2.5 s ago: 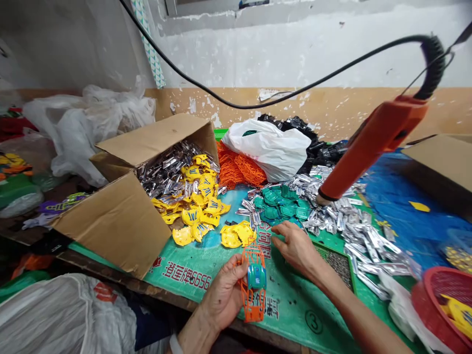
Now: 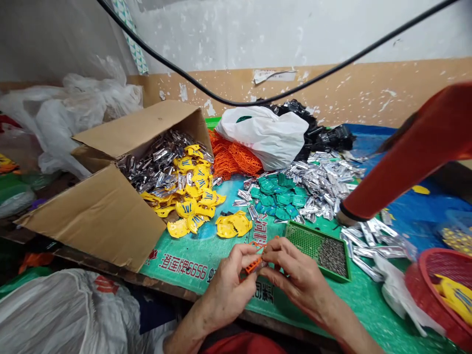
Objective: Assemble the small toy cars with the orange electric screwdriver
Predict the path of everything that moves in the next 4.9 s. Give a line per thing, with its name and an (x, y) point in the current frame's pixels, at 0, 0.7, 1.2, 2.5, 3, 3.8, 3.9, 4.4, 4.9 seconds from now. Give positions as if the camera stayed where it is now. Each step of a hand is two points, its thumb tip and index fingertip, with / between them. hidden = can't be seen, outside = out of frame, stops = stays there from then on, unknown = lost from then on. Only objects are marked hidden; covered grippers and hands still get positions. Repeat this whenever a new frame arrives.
orange toy car frame with teal canopy: (253, 264) (268, 266) (268, 265) (276, 266) (278, 265) (274, 263) (276, 262) (275, 268) (264, 271)
silver toy car side piece: hidden (269, 287) (269, 294) hidden hidden hidden hidden hidden (266, 276)
left hand: (261, 272)/(261, 257) (267, 290)/(278, 275) (259, 296)/(283, 280) (266, 293)/(285, 273) (263, 284)/(275, 287) (262, 279)/(276, 277) (265, 279)/(279, 280) (268, 288)/(278, 292) (267, 277)/(259, 286)
right hand: (264, 268)/(260, 266) (281, 289)/(276, 282) (285, 291)/(277, 293) (292, 291)/(283, 293) (299, 291)/(292, 288) (295, 287)/(286, 287) (296, 288)/(287, 286) (289, 290)/(284, 294) (271, 278)/(278, 283)

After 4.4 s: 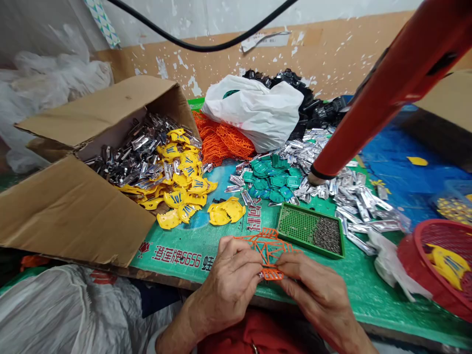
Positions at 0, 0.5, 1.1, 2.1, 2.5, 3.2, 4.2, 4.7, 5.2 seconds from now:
orange toy car frame with teal canopy: (267, 253) (257, 256) (248, 268) (249, 269) (250, 258) (255, 260) stops
orange electric screwdriver: (387, 84) (387, 84) (387, 84) (387, 84) (372, 121) (347, 160) (345, 162) (351, 159) (353, 160)
silver toy car side piece: hidden (259, 261) (256, 257) (246, 260) (251, 247) (256, 250) stops
left hand: (260, 274)/(270, 277) (260, 262)/(252, 271) (255, 264)/(252, 271) (253, 255)/(251, 264) (258, 244)/(256, 256) (267, 246)/(264, 256) (268, 247)/(262, 252) stops
right hand: (281, 274)/(277, 278) (264, 262)/(271, 266) (259, 257)/(252, 252) (323, 216)/(328, 198) (312, 157)/(323, 127) (302, 174)/(313, 175) (298, 176)/(307, 175) (303, 173)/(313, 172) (301, 176)/(308, 178)

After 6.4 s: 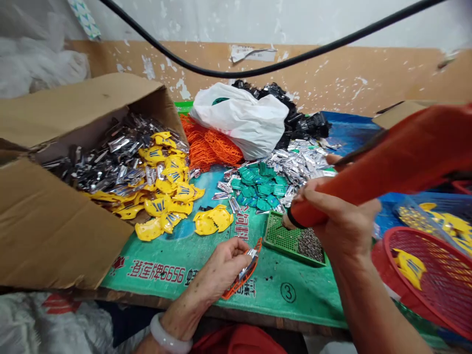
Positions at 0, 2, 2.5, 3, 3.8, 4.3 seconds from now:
orange toy car frame with teal canopy: (244, 270) (251, 264) (251, 265) (249, 268) (252, 260) (250, 261)
orange electric screwdriver: (383, 169) hidden hidden (352, 212) (348, 174) (335, 175)
left hand: (255, 255)/(252, 258) (258, 259)/(254, 261) (257, 259)/(254, 262) (256, 261)/(253, 261) (255, 258)/(246, 274) (252, 257)/(248, 250)

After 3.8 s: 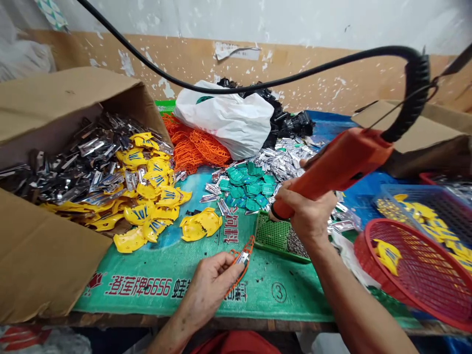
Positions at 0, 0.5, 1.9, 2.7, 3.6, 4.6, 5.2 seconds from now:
orange toy car frame with teal canopy: (242, 264) (240, 264) (236, 253) (236, 250) (239, 250) stops
orange electric screwdriver: (332, 172) (319, 173) (321, 233) (302, 236) (309, 237) (296, 245) (302, 257)
left hand: (245, 262)/(237, 279) (243, 261)/(239, 253) (246, 266)/(244, 248) (247, 263)/(246, 250) (247, 264)/(245, 254) (246, 265)/(243, 252) (255, 267)/(248, 256)
right hand: (278, 189)/(287, 188) (273, 190)/(280, 190) (274, 241)/(300, 188) (261, 250)/(288, 191) (262, 246)/(288, 193) (271, 251)/(291, 191) (255, 257)/(278, 208)

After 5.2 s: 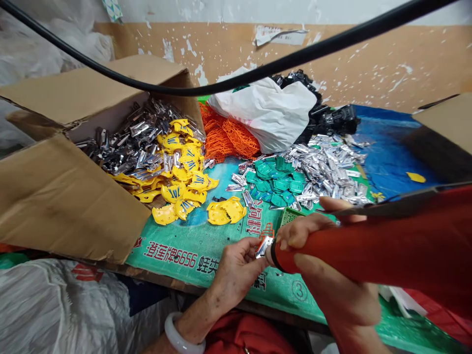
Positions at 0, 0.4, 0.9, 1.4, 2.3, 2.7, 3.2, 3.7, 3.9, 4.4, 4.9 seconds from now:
orange toy car frame with teal canopy: (265, 244) (266, 243) (264, 251) (227, 243) (189, 241) (217, 239) (243, 245) (258, 235) (258, 233) (262, 231) (270, 234)
orange electric screwdriver: (383, 248) (382, 250) (432, 181) (442, 155) (464, 103) stops
silver toy car side piece: hidden hidden hidden hidden (162, 177) (238, 246) (253, 253) (262, 245) (263, 243) (265, 243) (271, 256)
left hand: (282, 258)/(273, 248) (280, 257)/(271, 251) (260, 240)/(258, 236) (216, 218)/(233, 222) (167, 222)/(189, 218) (197, 219)/(209, 220) (222, 232)/(230, 223) (262, 250)/(271, 247) (265, 248)/(272, 248) (262, 249)/(268, 246) (265, 256)/(278, 253)
right hand: (295, 247)/(326, 202) (288, 250)/(313, 209) (334, 197)/(353, 175) unknown

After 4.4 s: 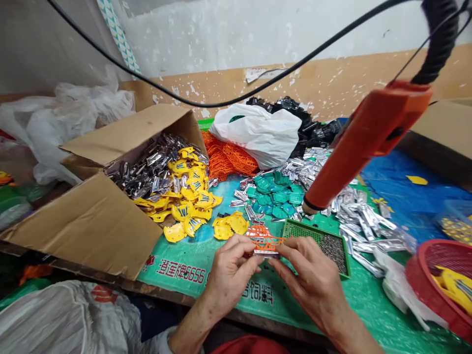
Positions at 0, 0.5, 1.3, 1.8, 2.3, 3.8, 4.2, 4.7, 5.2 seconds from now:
orange toy car frame with teal canopy: (262, 241) (269, 243) (268, 252) (271, 256) (280, 266) (265, 276) (263, 270) (264, 266) (262, 261)
silver toy car side piece: hidden hidden (264, 229) (269, 232) (285, 242) (266, 257) hidden hidden hidden
silver toy car side piece: (265, 253) (271, 264) (271, 275) hidden hidden hidden (266, 276) (262, 262) (260, 255)
left hand: (263, 258)/(268, 255) (265, 265)/(276, 261) (259, 276)/(277, 270) (265, 278)/(275, 274) (271, 288)/(273, 291) (268, 291)/(270, 309) (268, 285)/(266, 296) (263, 271)/(268, 276) (260, 262)/(270, 263)
right hand: (274, 258)/(274, 253) (283, 266)/(281, 261) (284, 274)/(283, 272) (285, 276)/(284, 269) (297, 289)/(289, 283) (272, 291)/(285, 301) (264, 283)/(275, 285) (345, 211)/(381, 181) (311, 174)/(316, 161)

